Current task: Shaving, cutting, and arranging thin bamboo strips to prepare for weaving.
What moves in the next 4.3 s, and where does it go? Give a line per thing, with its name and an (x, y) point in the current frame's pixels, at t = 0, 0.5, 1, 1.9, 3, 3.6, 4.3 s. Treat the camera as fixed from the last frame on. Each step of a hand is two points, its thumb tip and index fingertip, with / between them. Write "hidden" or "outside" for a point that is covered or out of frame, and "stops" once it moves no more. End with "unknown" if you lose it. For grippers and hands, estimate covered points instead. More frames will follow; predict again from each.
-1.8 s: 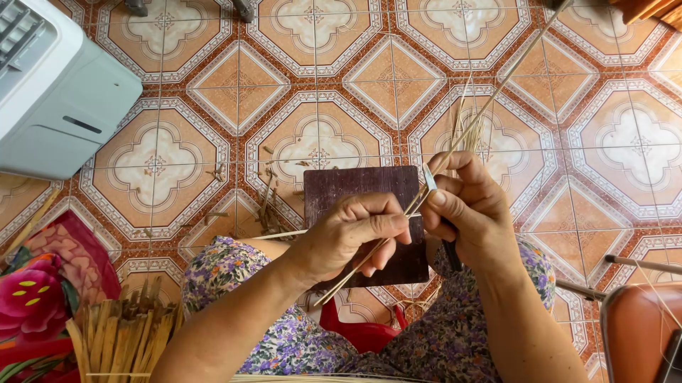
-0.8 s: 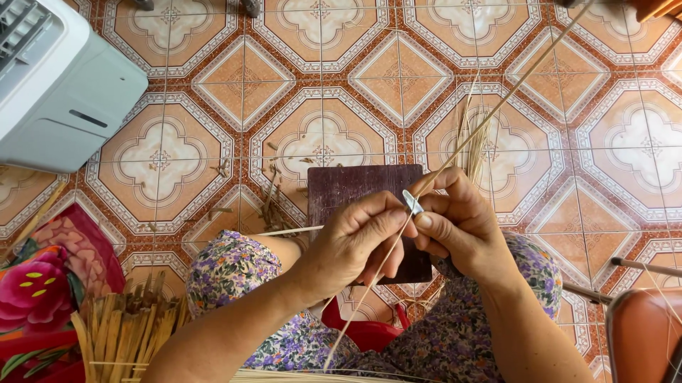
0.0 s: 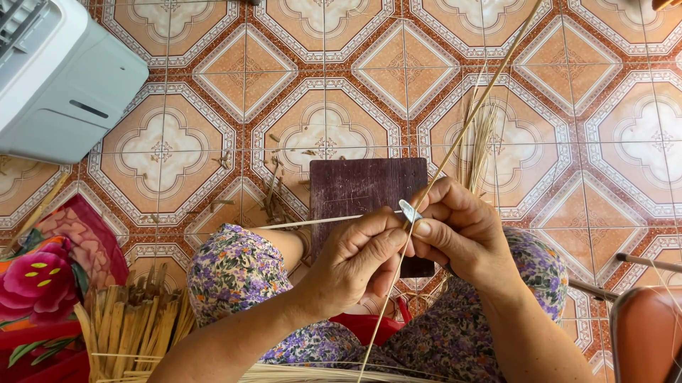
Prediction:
small knife with black handle: (417, 220) (441, 211) (444, 193) (427, 185) (480, 178) (520, 167) (543, 164)
thin bamboo strip: (424, 196) (430, 211) (427, 204) (418, 185) (424, 197) (398, 226) (338, 234)
left hand: (398, 232)/(408, 252) (405, 248)/(414, 270) (402, 237)/(413, 254) (407, 207)/(424, 218) (360, 272)/(371, 286) (318, 301)/(331, 312) (284, 305)/(301, 314)
right hand: (421, 222)/(417, 213) (440, 202)/(437, 196) (444, 190)/(440, 177) (424, 184)/(422, 171) (477, 144)/(475, 138) (526, 122)/(529, 117) (564, 111)/(566, 107)

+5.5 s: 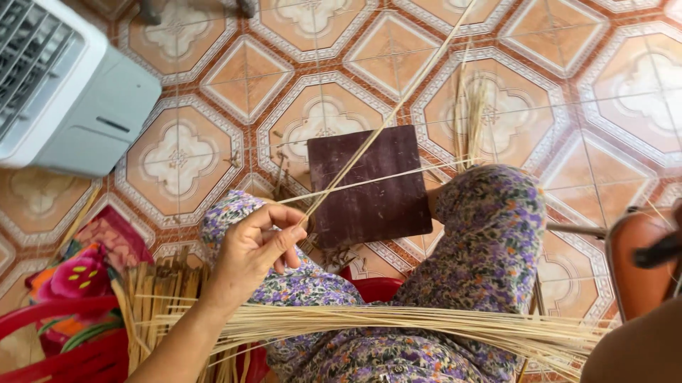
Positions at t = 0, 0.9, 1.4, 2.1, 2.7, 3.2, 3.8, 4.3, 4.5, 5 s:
small knife with black handle: hidden (521, 263) (480, 267) (476, 315) (454, 201) (443, 188) (361, 154) (436, 118) (433, 128) (426, 148)
thin bamboo strip: (352, 162) (433, 249) (433, 240) (396, 287) hidden hidden hidden hidden hidden hidden
flat pale bamboo strip: (368, 182) (368, 182) (368, 182) (368, 182) (368, 182) (368, 197) (296, 122) (411, 127) (402, 114) (398, 114)
left hand: (300, 230)/(304, 224) (405, 215)/(403, 222) (408, 234)/(416, 234) (357, 291)/(367, 279) (346, 204)/(349, 181) (357, 191)/(358, 187) (310, 68)/(316, 68) (376, 153)/(392, 150) (408, 194)/(439, 176) (375, 154)/(386, 133)

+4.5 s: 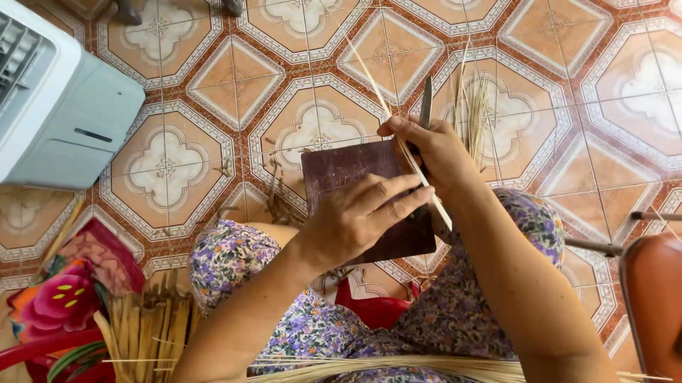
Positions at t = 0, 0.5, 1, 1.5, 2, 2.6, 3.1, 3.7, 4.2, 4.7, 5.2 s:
small knife with black handle: (423, 133) (416, 155) (391, 189) (390, 188) (575, 196) (575, 275) (406, 159) (394, 187) (386, 198) (385, 198) (387, 192)
flat pale bamboo strip: (390, 119) (385, 119) (332, 134) (318, 129) hidden hidden (364, 142) (374, 130) (359, 144) stops
left hand: (397, 207)/(428, 191) (361, 164)/(372, 141) (314, 103)/(338, 91) (291, 102)/(296, 89) (174, 220)/(191, 223) (341, 353)/(362, 343) (396, 242)/(423, 231) (371, 146)/(372, 130) (369, 160)/(367, 147) (369, 161)/(370, 139) (372, 163)/(371, 140)
right hand: (396, 119)/(386, 134) (391, 140)/(387, 154) (362, 183)/(363, 199) (358, 200)/(348, 188) (532, 115)/(524, 126) (561, 203)/(548, 202) (376, 157)/(370, 164) (400, 162)/(389, 126) (385, 173)/(375, 144) (388, 175)/(378, 150) (388, 168)/(382, 146)

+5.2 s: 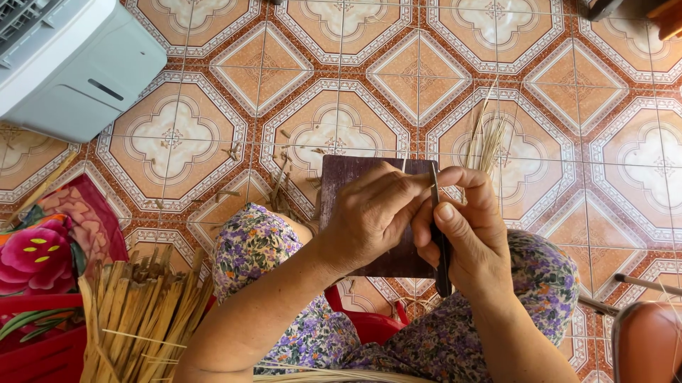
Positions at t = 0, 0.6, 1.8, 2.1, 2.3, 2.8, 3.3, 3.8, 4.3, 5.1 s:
small knife with black handle: (439, 231) (437, 223) (422, 194) (418, 194) (462, 196) (467, 188) (429, 184) (477, 187) (421, 181) (474, 178)
flat pale bamboo strip: (420, 179) (424, 174) (461, 129) (463, 132) (482, 148) (467, 164) (440, 166) (451, 186) (412, 190) (407, 216)
left hand: (427, 197)/(438, 175) (422, 186)/(427, 173) (403, 192)/(407, 214) (395, 201)/(397, 223) (384, 235)/(385, 256) (361, 283)/(362, 305) (407, 200)/(418, 215) (345, 282)/(352, 302) (393, 209)/(409, 222) (348, 278)/(357, 296)
right hand: (447, 206)/(441, 181) (442, 194)/(436, 178) (423, 198)/(443, 169) (420, 198)/(437, 170) (449, 181)/(454, 162) (466, 171)/(466, 156) (430, 190)/(432, 169) (471, 172)/(471, 158) (424, 187)/(423, 173) (469, 161)/(469, 151)

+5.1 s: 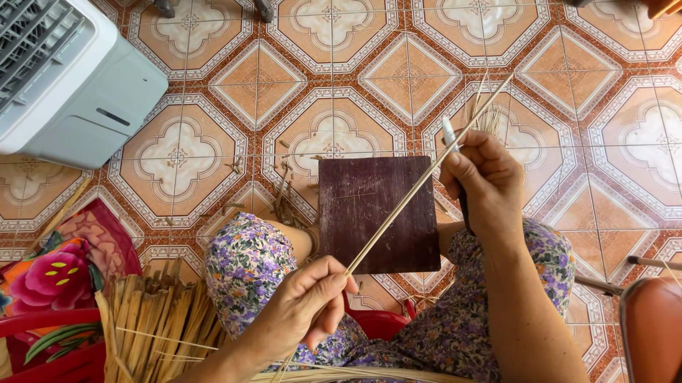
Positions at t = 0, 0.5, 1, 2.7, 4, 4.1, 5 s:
small knife with black handle: (457, 170) (487, 168) (444, 260) (616, 282) (406, 186) (408, 194) (420, 258)
flat pale bamboo strip: (394, 213) (378, 240) (353, 227) (486, 189) (420, 146) (407, 153) (410, 187)
left hand: (341, 277)/(352, 294) (312, 304)/(323, 320) (320, 274)/(331, 267) outside (405, 165)/(411, 134) (392, 168)/(396, 145) (395, 199)/(395, 182)
right hand: (451, 155)/(451, 145) (486, 140)/(487, 132) (431, 196)/(420, 188) (662, 193)/(658, 208) (385, 175)/(381, 170) (395, 183)/(389, 164) (436, 230)/(424, 191)

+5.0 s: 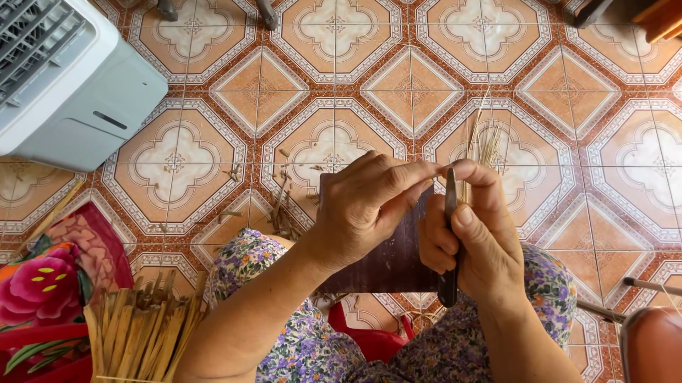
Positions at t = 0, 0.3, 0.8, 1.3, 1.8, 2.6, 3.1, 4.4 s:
small knife with black handle: (450, 236) (447, 237) (444, 237) (443, 236) (437, 232) (456, 228) (446, 195) (463, 201)
flat pale bamboo strip: (442, 170) (443, 169) (439, 169) (438, 170) (433, 180) (446, 173) (435, 182) (447, 175)
left hand: (425, 182)/(430, 163) (426, 183)/(432, 162) (423, 185)/(431, 163) (415, 190)/(430, 167) (420, 188)/(419, 177) (425, 188)/(434, 166) (382, 157)/(390, 162) (326, 304)/(328, 322)
right hand: (466, 209)/(453, 174) (461, 209)/(449, 177) (458, 210)/(447, 178) (456, 209)/(446, 180) (447, 202)/(440, 177) (471, 195)/(462, 169) (449, 195)/(451, 178) (458, 175)/(457, 158)

